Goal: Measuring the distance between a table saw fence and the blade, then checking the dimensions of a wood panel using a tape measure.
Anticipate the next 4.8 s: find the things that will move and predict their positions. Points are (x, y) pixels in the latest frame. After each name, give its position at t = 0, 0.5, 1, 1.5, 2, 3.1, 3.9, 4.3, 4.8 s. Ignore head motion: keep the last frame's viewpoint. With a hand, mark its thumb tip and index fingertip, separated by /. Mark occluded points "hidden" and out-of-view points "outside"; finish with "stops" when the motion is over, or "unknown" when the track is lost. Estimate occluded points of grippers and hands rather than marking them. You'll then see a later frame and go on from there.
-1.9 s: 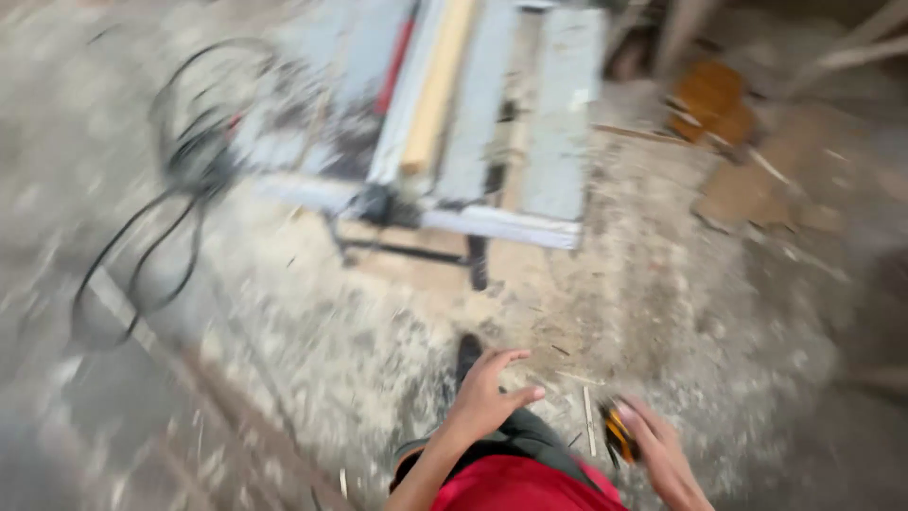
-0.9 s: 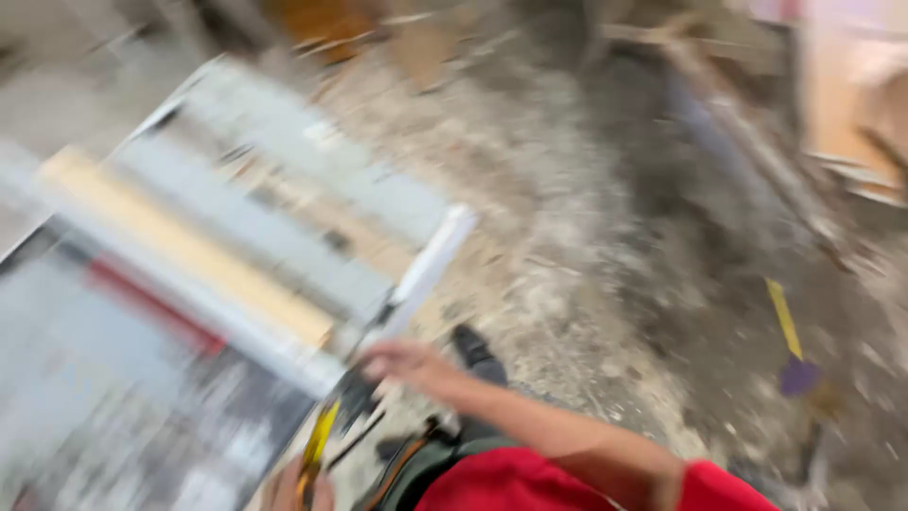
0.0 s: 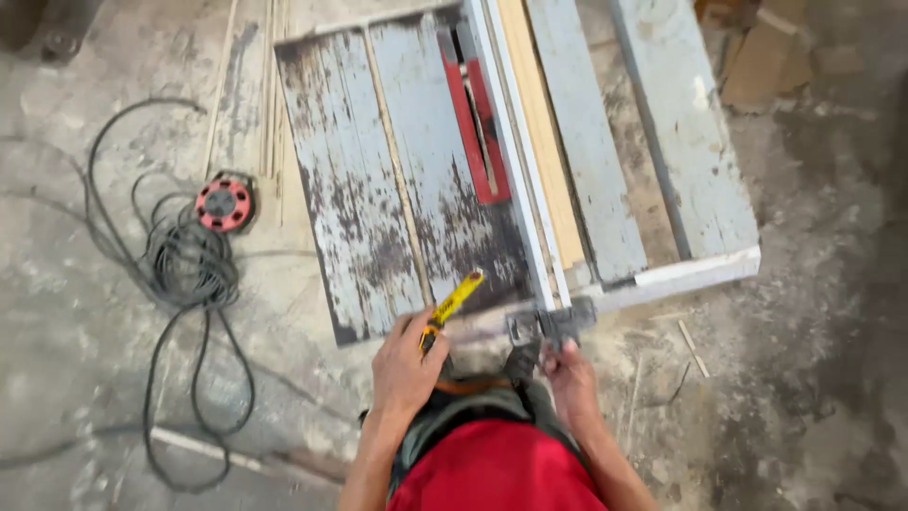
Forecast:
yellow tape measure: (444, 312) (355, 302) (359, 307) (368, 302) (380, 295) (373, 308) (457, 263) (446, 240) (449, 218)
metal saw fence with wooden strip: (528, 149) (497, 163) (494, 126) (555, 130) (580, 136) (604, 144) (591, 162) stops
left hand: (440, 338)/(430, 310) (347, 322)/(345, 296) (354, 325)/(347, 304) (364, 318)/(357, 302) (372, 316)/(366, 300) (369, 323)/(362, 308) (437, 275)/(436, 265) (369, 285)/(367, 263) (335, 250)/(359, 231)
right hand: (573, 347)/(556, 352) (524, 303)/(584, 278) (514, 253)/(543, 195) (572, 254)/(599, 204) (598, 254)/(624, 206) (618, 255)/(642, 206) (495, 257)/(493, 260) (541, 201)/(536, 210) (562, 190)/(557, 196)

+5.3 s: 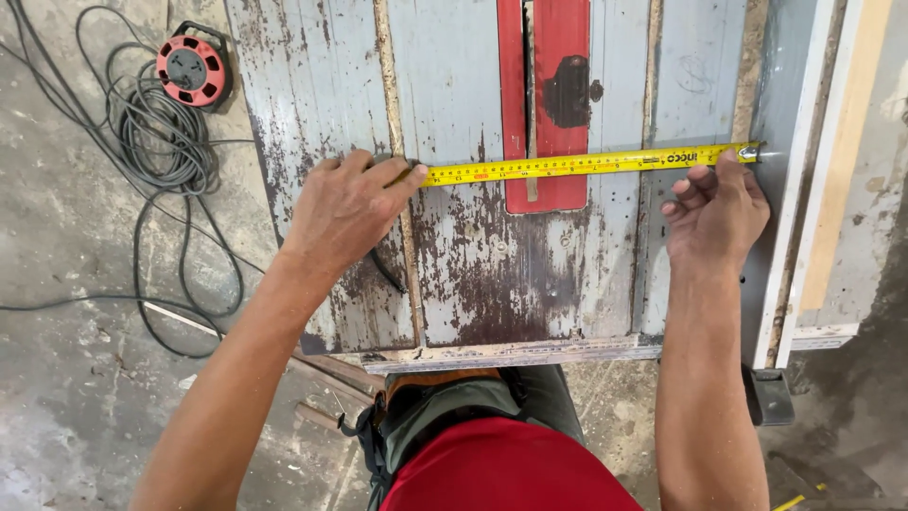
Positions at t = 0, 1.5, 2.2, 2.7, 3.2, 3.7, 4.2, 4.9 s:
yellow tape measure: (556, 166) (566, 152) (590, 153) (594, 155) (592, 156) (608, 146) (607, 154) (598, 149)
metal saw fence with wooden strip: (812, 159) (842, 113) (842, 182) (816, 179) (835, 171) (840, 114) (825, 134) (837, 123)
left hand: (399, 191)/(417, 170) (422, 181)/(432, 164) (446, 168)/(458, 156) (457, 171)/(468, 158) (453, 171)/(465, 157) (445, 183)/(456, 165) stops
right hand: (733, 152)/(718, 160) (789, 189)/outside (797, 187)/(896, 127) (788, 191)/(861, 146) (792, 183)/(889, 137) (784, 181)/outside (781, 186)/outside (779, 196)/(891, 135)

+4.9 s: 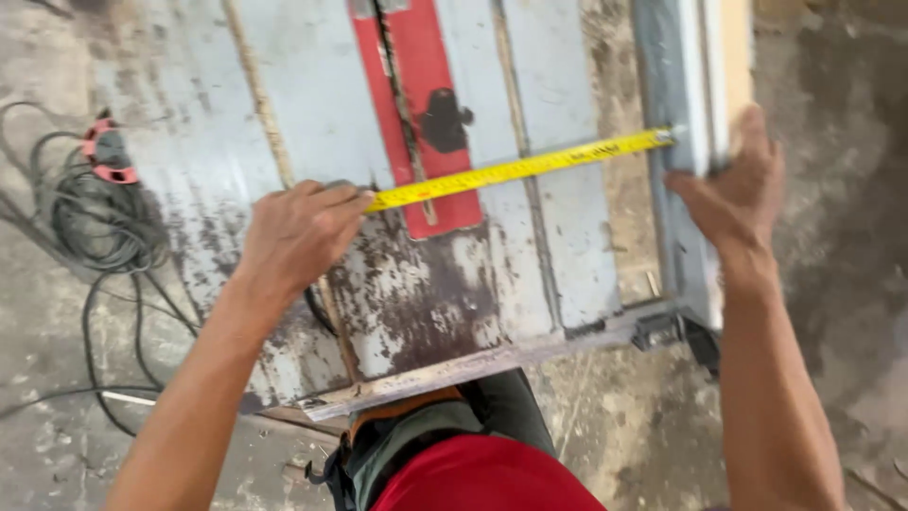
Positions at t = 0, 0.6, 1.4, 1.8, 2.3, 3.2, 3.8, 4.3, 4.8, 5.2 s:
yellow tape measure: (497, 175) (487, 172) (485, 172) (488, 182) (492, 184) (482, 192) (483, 175) (490, 197) (448, 182) (452, 176)
metal saw fence with wooden strip: (698, 121) (718, 77) (713, 100) (667, 125) (647, 135) (623, 133) (647, 98) (660, 132) (657, 211) (669, 207)
right hand: (672, 189)/(748, 123) (667, 194)/(751, 119) (661, 199)/(747, 124) (673, 203)/(751, 136) (670, 200)/(743, 146) (666, 200)/(730, 159) (664, 199)/(733, 141) (676, 205)/(737, 149) (639, 240)/(713, 185) (666, 231)/(722, 179)

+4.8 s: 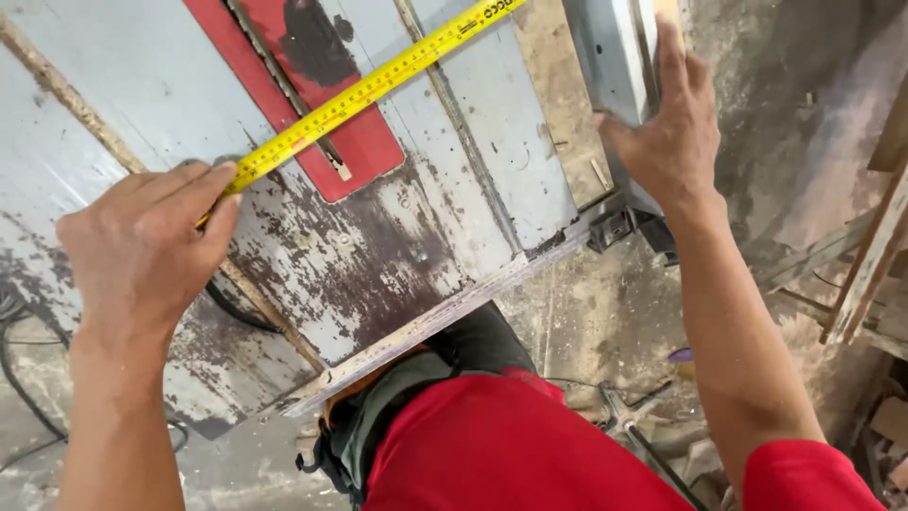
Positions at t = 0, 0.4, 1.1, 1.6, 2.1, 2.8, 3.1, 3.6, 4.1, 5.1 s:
yellow tape measure: (348, 104) (351, 94) (383, 68) (395, 87) (408, 89) (423, 128) (418, 125) (385, 141) (376, 125) (400, 79)
metal saw fence with wooden strip: (624, 57) (639, 48) outside outside outside outside outside stops
circular saw blade: (272, 68) (272, 68) (272, 68) (272, 68) (272, 68) (272, 68) (272, 68) (269, 41) (265, 33) (253, 36)
left hand: (229, 190)/(225, 167) (231, 178)/(230, 156) (251, 187)/(246, 160) (242, 198)/(242, 169) (251, 197)/(260, 169) (269, 231)/(277, 197) (270, 233)/(276, 195) (267, 222)/(275, 188) (256, 204)/(266, 166) (241, 185)/(250, 146)
right hand: (601, 118)/(676, 22) (629, 99)/(686, 11) (639, 110)/(696, 22) (637, 123)/(691, 50) (625, 108)/(678, 36) (652, 111)/(672, 107) (606, 98)/(621, 76) (299, 84)/(320, 80) (285, 48)/(311, 54) (447, 88)/(468, 101)

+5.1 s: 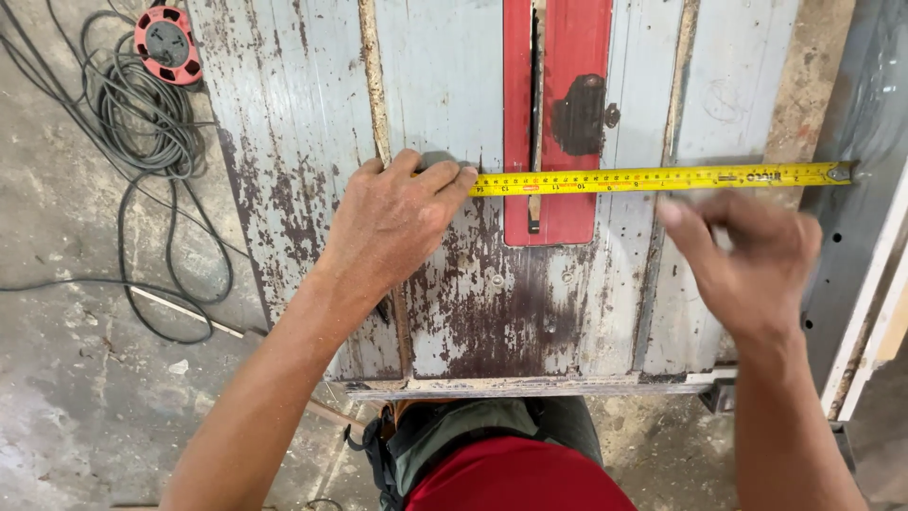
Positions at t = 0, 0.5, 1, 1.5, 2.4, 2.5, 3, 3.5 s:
yellow tape measure: (631, 180) (611, 189) (610, 182) (629, 184) (639, 184) (638, 186) (666, 104) (666, 59)
metal saw fence with wooden strip: (874, 206) outside outside (907, 162) (906, 168) (906, 162) (896, 149) (896, 149)
left hand: (440, 198)/(465, 171) (449, 207)/(466, 184) (448, 205)/(464, 182) (447, 196)/(463, 176) (448, 199)/(467, 177) (447, 197)/(465, 177) (446, 115)/(467, 101) (458, 72)/(471, 65)
right hand: (668, 206)/(677, 223) (721, 239)/(725, 257) (704, 260)/(727, 289) (766, 269)/(762, 289) (788, 268)/(793, 300) (806, 262)/(818, 296) (826, 281)/(828, 295) (814, 292)/(823, 308)

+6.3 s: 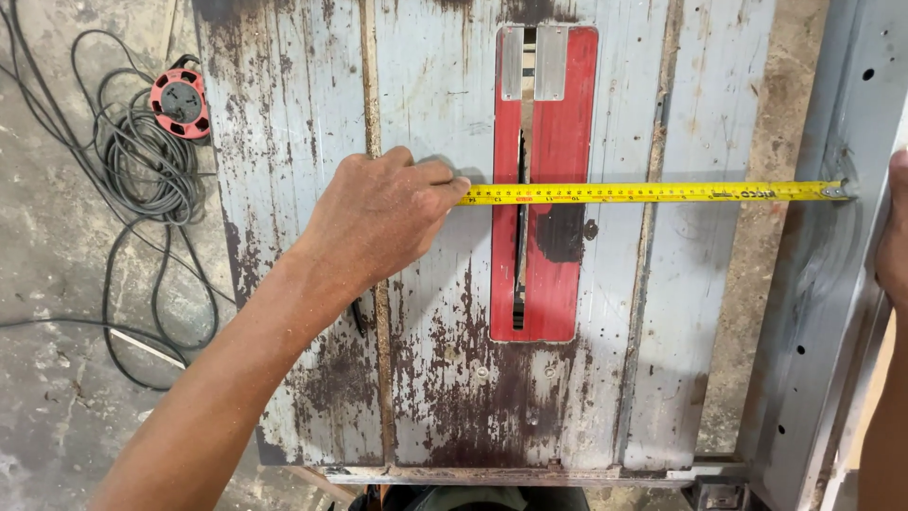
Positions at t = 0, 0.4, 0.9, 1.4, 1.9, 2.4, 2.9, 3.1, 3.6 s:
yellow tape measure: (631, 192) (625, 195) (622, 199) (620, 209) (589, 301) (591, 291) stops
metal saw fence with wooden strip: (858, 227) (852, 231) (845, 239) (829, 257) (813, 286) (807, 284) (805, 290) (803, 296) (803, 301)
left hand: (441, 194)/(459, 182) (437, 196)/(451, 188) (435, 199)/(449, 196) (410, 225)/(423, 211) (407, 302)/(428, 282) (418, 293)/(436, 275) stops
right hand: (906, 181)/(871, 192) (895, 178)/(862, 191) (887, 184)/(860, 201) (877, 328)/(879, 330) (735, 418)/(850, 416) (740, 409)/(848, 413) (757, 415)/(829, 421) (749, 412)/(830, 420) (757, 424)/(814, 424)

